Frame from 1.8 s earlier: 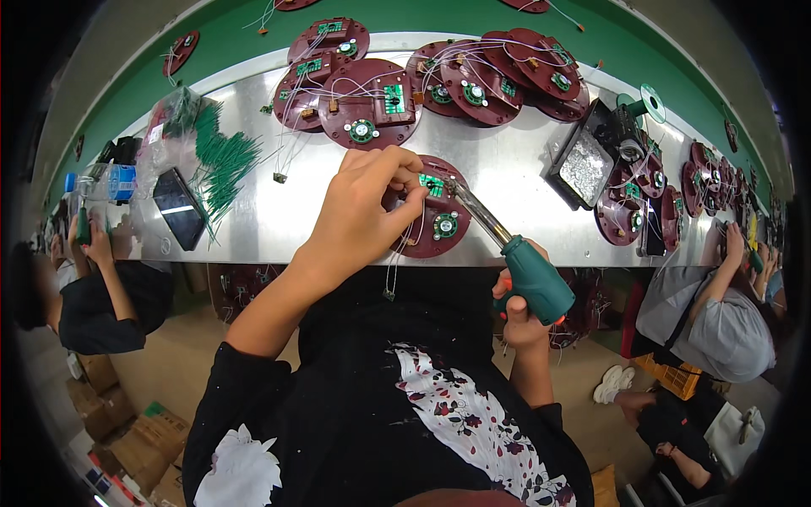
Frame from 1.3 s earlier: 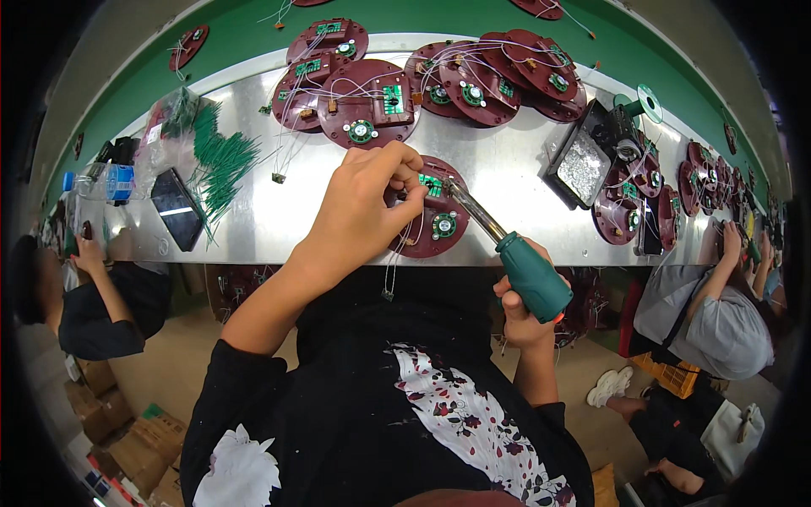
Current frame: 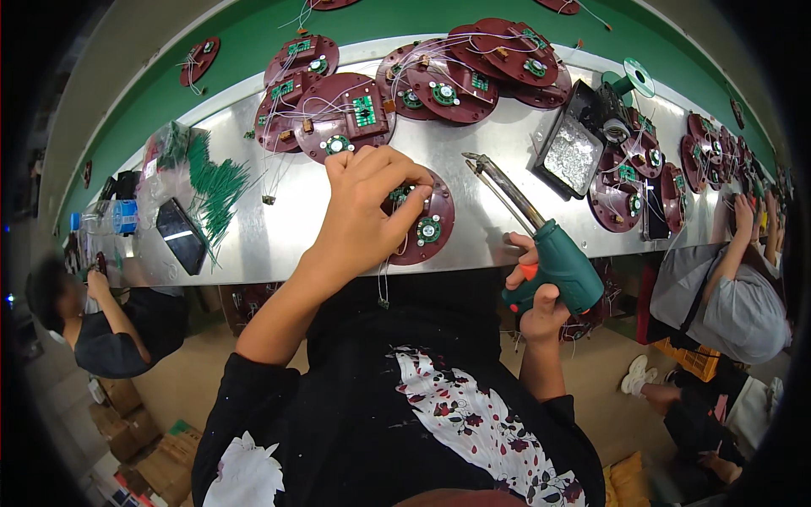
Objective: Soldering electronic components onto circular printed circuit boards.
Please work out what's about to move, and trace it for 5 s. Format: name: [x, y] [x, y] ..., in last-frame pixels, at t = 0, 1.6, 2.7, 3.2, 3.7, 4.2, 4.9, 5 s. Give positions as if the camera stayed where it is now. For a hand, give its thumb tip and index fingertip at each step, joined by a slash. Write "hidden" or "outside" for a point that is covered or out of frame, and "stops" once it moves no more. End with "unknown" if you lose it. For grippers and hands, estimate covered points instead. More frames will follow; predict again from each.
green soldering gun: [558, 257] [531, 260] [559, 261] [580, 264] [600, 273] [593, 292] [569, 297] [572, 297]
maroon circuit disc: [408, 215] [408, 215] [408, 215] [410, 237] [216, 29] outside stops
maroon circuit disc: [332, 4] [332, 4] [332, 4] [332, 4] [332, 4] [332, 4] outside outside
right hand: [551, 294]/[523, 255] [509, 293]/[509, 258] [550, 301]/[526, 252] [580, 303]/[540, 252] [531, 273]/[565, 252] [535, 282]/[567, 272] [538, 296]/[542, 286] [541, 296]/[545, 286]

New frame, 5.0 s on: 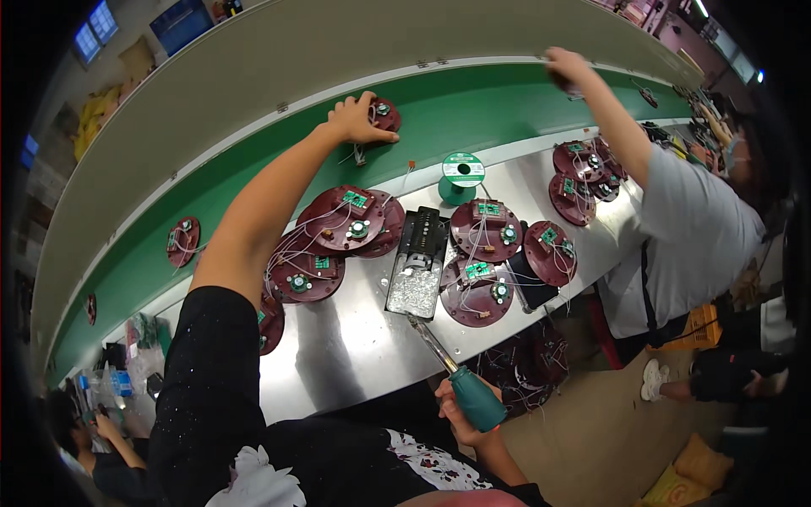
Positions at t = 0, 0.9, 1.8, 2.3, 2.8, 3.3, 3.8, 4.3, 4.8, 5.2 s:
green soldering gun: [471, 392] [437, 401] [442, 404] [447, 401] [448, 394] [450, 395] [448, 393] [454, 390] stops
maroon circuit disc: [378, 120] [179, 273] [228, 337] [232, 344] [177, 331] [191, 310] [200, 312] [167, 321] [159, 300] [166, 312]
stack of maroon circuit discs: [212, 289] [212, 289] [212, 289] [212, 289] [215, 299] [223, 289] [226, 290] [201, 303] [190, 290] [193, 304]
left hand: [391, 136]/[372, 96] [206, 285]/[187, 235] [268, 339]/[254, 277] [266, 344]/[249, 278] [202, 317]/[193, 282] [207, 298]/[198, 273] [214, 302]/[206, 284] [174, 303]/[184, 287] [162, 288]/[172, 277] [169, 300]/[171, 284]
right hand: [441, 401]/[442, 392] [408, 416]/[408, 403] [412, 418]/[412, 401] [418, 414]/[414, 401] [420, 409]/[419, 393] [422, 409]/[418, 395] [420, 407]/[418, 393] [426, 402]/[424, 388] unknown

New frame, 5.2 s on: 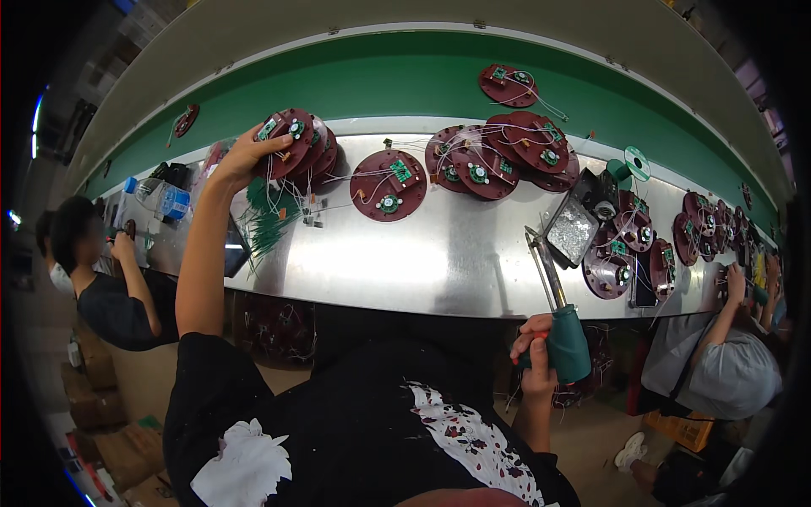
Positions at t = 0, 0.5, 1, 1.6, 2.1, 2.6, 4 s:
maroon circuit disc: [286, 141] [292, 142] [334, 123] [343, 122] [349, 120] [349, 120] hidden
maroon circuit disc: [388, 185] [388, 185] [388, 185] [388, 185] [388, 185] [390, 176] [342, 117]
stack of maroon circuit discs: [312, 151] [312, 153] [347, 135] [355, 135] [355, 147] stops
left hand: [291, 134]/[293, 122] [301, 136]/[290, 125] [343, 118]/[328, 109] [349, 133]/[322, 88] [386, 235]/[419, 161] [380, 211]/[392, 141] [363, 156]/[346, 91]

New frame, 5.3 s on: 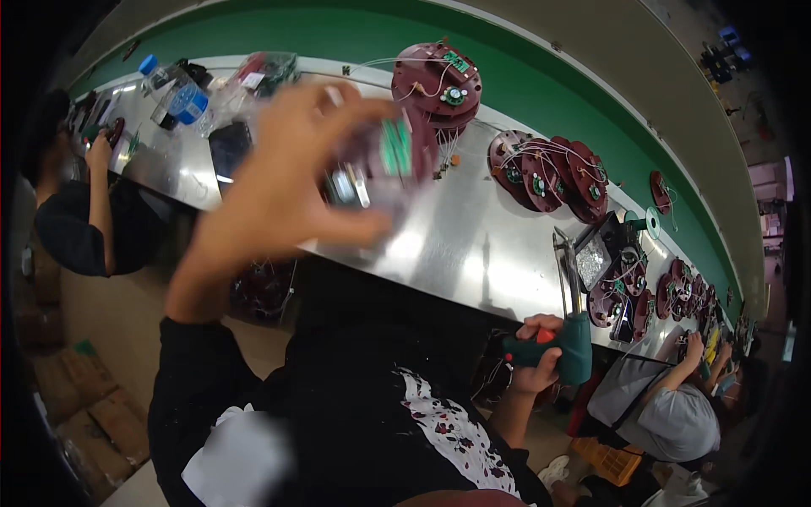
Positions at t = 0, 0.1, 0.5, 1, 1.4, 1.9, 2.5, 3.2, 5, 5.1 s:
green soldering gun: [572, 342] [571, 336] [552, 316] [546, 319] [529, 299] [548, 307] [517, 315] [511, 313] [580, 334] [580, 335]
maroon circuit disc: [374, 165] [397, 252] [424, 241] [432, 243] stops
short green wire: hidden hidden hidden hidden hidden [433, 227] [452, 222] [454, 223] hidden hidden
left hand: [375, 211]/[387, 110] [399, 292]/[412, 205] [434, 267]/[411, 215] [345, 171]/[342, 165] [354, 203]/[355, 197] [424, 223]/[420, 211] [448, 223]/[447, 213] [444, 223]/[446, 213] [496, 295]/[503, 279] [506, 310]/[511, 295]
right hand: [554, 352]/[543, 322] [553, 345]/[541, 314] [534, 328]/[525, 303] [527, 323]/[521, 302] [518, 309]/[492, 292] [532, 312]/[516, 288] [492, 325]/[493, 304] [479, 323]/[486, 314] [579, 346]/[548, 315] [583, 350]/[550, 318]

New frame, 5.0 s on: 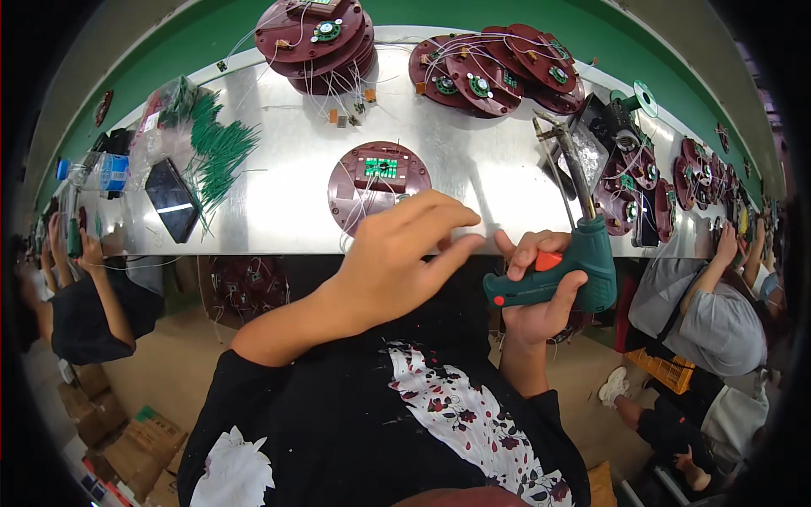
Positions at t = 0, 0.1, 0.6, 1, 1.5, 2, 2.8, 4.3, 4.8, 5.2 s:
green soldering gun: [587, 260] [587, 261] [586, 271] [588, 266] [572, 259] [569, 258] [564, 265] [517, 259] [555, 244] [554, 230]
left hand: [463, 236]/[463, 214] [482, 251]/[482, 231] [450, 269]/[443, 263] [363, 301]/[362, 292] [402, 158]/[396, 153] [396, 165]/[389, 157] [404, 180]/[400, 171] [409, 184]/[397, 184] stops
right hand: [588, 277]/[542, 242] [594, 282]/[544, 247] [592, 289]/[541, 255] [590, 283]/[549, 251] [563, 277]/[527, 241] [557, 275]/[523, 239] [544, 282]/[515, 250] [483, 281]/[488, 251] [537, 265]/[511, 235] [538, 248]/[512, 221]

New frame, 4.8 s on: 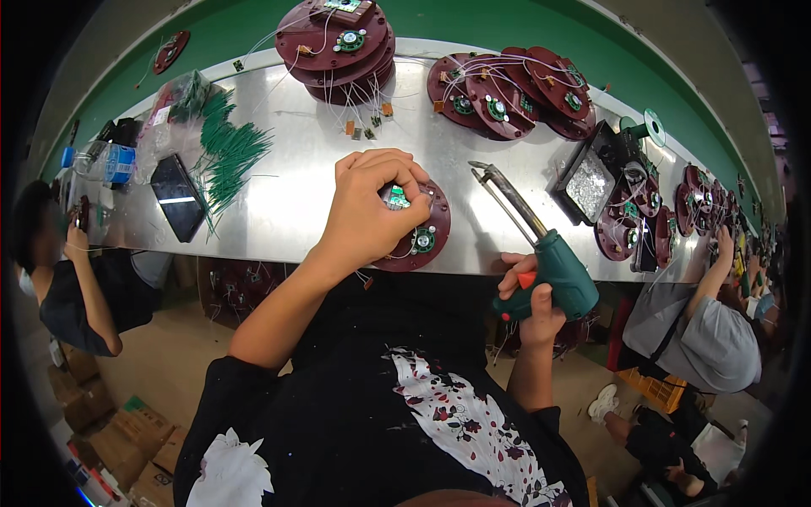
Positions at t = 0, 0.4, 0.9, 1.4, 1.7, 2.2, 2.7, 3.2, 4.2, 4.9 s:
green soldering gun: [559, 269] [559, 255] [564, 255] [564, 258] [563, 257] [561, 255] [560, 256] [568, 256] hidden [571, 251]
maroon circuit disc: [403, 223] [403, 223] [403, 223] [452, 139] outside outside stops
maroon circuit disc: [171, 51] [171, 51] [171, 51] [171, 51] [171, 51] [171, 51] [227, 7] [245, 116] [394, 198] [394, 198]
left hand: [421, 203]/[409, 203] [423, 202]/[409, 201] [408, 234]/[407, 180] [401, 200]/[459, 65] outside [265, 11]/outside [246, 28]/[222, 9] [299, 176]/[296, 43] [268, 177]/[261, 175] [356, 182]/[351, 173]
right hand: [541, 289]/[516, 257] [544, 272]/[519, 244] [551, 273]/[523, 245] [551, 274]/[525, 245] [548, 270]/[522, 243] [548, 272]/[524, 245] [548, 265]/[525, 242] [552, 266]/[531, 241] unknown

